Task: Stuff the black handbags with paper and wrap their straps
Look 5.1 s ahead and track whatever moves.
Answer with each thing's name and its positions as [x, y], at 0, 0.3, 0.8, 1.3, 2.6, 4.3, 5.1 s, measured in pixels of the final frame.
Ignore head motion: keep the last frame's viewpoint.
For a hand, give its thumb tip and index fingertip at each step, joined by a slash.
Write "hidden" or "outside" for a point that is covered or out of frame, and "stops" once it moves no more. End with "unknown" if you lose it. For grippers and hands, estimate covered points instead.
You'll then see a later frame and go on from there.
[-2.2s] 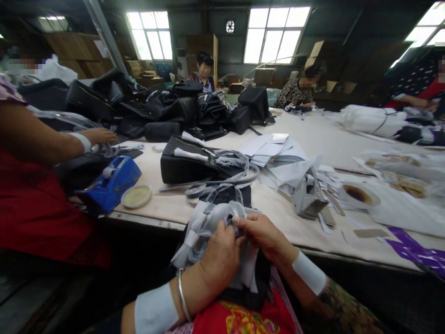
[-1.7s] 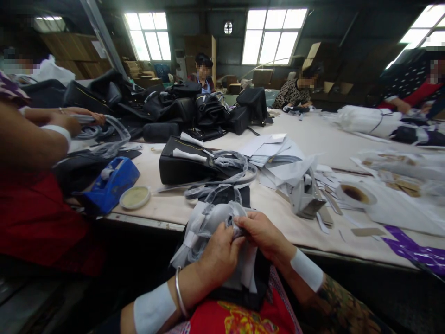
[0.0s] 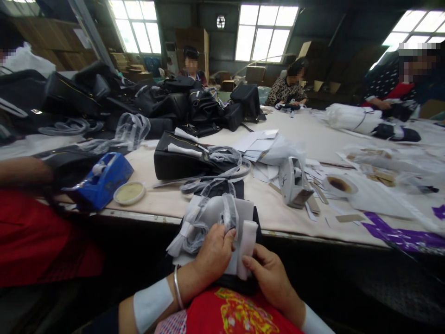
white paper strip: hidden hidden hidden hidden hidden [277, 214] [242, 310]
left hand: [232, 229]/[233, 240] [225, 229]/[230, 242] [228, 239]/[230, 246] [236, 236]/[235, 251] [238, 234]/[236, 245] [233, 235]/[233, 245] [233, 237]/[232, 246]
right hand: [242, 254]/[244, 261] [232, 246]/[236, 257] [227, 247]/[230, 263] [294, 228]/[287, 226] [327, 199]/[326, 203] [261, 192]/[259, 195] [245, 307]/[237, 320]

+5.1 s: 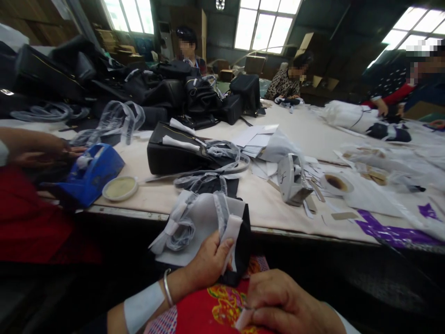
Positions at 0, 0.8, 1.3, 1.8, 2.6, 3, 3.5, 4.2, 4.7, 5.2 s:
plastic-wrapped bag strap: [224, 223] [222, 224] [221, 225] [219, 225] [215, 225] [212, 226] [216, 230] [213, 229] [210, 226] [210, 244]
white paper strip: [244, 318] [239, 236] [240, 237] [242, 238] [227, 238] [219, 237] [227, 242] [239, 258] [216, 243] [225, 253]
right hand: [248, 317]/[238, 329] [246, 234]/[243, 238] [241, 234]/[243, 238] [228, 238]/[230, 239] [226, 246]/[219, 238] [211, 241]/[211, 227] [216, 246]/[216, 242] [226, 245]/[228, 234] [218, 235]/[220, 233] [203, 249]/[204, 248]

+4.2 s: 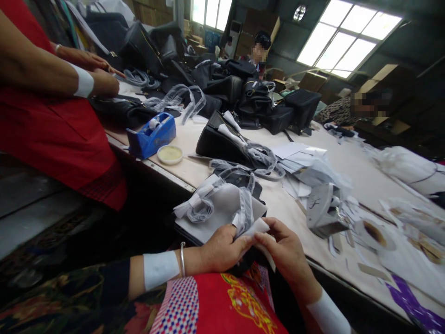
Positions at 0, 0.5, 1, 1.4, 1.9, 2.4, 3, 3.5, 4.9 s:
plastic-wrapped bag strap: [245, 217] [242, 213] [238, 228] [241, 233] [244, 215] [245, 216] [243, 212] [234, 229] [240, 213]
white paper strip: [264, 250] [245, 230] [251, 241] [257, 252] [262, 245] [254, 243] [248, 230] hidden [244, 234]
left hand: [251, 237]/[246, 248] [247, 242]/[243, 249] [246, 241]/[248, 234] [248, 248]/[245, 251] [248, 239]/[242, 253] [252, 233]/[242, 253] [248, 242]/[243, 251] [242, 241]/[240, 243] [244, 235]/[239, 259]
right hand: [256, 234]/[257, 227] [250, 223]/[250, 223] [233, 229]/[234, 228] [237, 228]/[236, 235] [262, 211]/[255, 207] [258, 245]/[255, 251] [247, 229]/[248, 233] [235, 225]/[231, 221] [257, 239]/[254, 241]

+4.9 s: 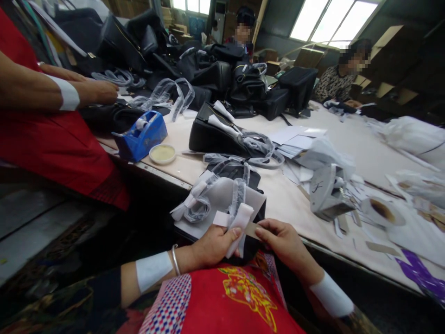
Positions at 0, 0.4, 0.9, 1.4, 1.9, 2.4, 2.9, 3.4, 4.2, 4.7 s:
plastic-wrapped bag strap: [238, 206] [240, 206] [239, 205] [236, 228] [239, 225] [236, 230] [233, 231] [228, 215] [242, 217] [243, 213]
white paper strip: [243, 227] [243, 228] [228, 221] [226, 220] [228, 221] [228, 221] hidden hidden [241, 228] [242, 226]
left hand: [243, 228]/[240, 252] [243, 227]/[240, 253] [244, 231]/[240, 250] [241, 238]/[234, 255] [243, 232]/[243, 242] [243, 232]/[248, 232] [243, 231]/[243, 236] unknown
right hand: [257, 230]/[255, 233] [256, 234]/[251, 233] [239, 235]/[243, 240] [232, 224]/[234, 233] [238, 222]/[224, 216] [236, 222]/[232, 225] unknown

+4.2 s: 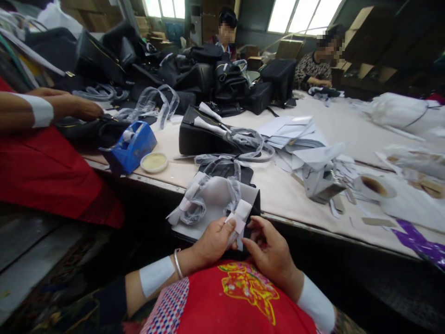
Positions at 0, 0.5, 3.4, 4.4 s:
right hand: [247, 238]/[250, 219] [241, 231]/[237, 216] [333, 191]/[332, 198] [240, 220]/[250, 233]

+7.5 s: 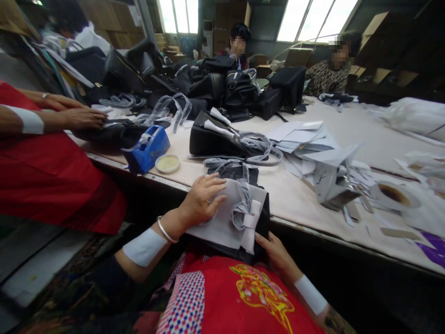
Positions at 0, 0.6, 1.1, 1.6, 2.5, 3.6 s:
black handbag: [229, 213] [276, 212] [321, 234] [243, 188] [251, 202] [247, 193]
plastic-wrapped bag strap: [243, 213] [266, 178] hidden hidden hidden hidden
white paper strip: [250, 222] [272, 175] hidden hidden hidden hidden
white foam sheet: [224, 218] [254, 200] [276, 197] hidden hidden hidden
left hand: [223, 197]/[226, 190] [217, 194]/[226, 187] [269, 170]/[312, 185] [203, 171]/[213, 179] [250, 159]/[245, 161] [228, 163]/[225, 158]
right hand: [255, 233]/[252, 229] [316, 204]/[301, 201] [302, 180]/[300, 188] [271, 168]/[267, 163] unknown

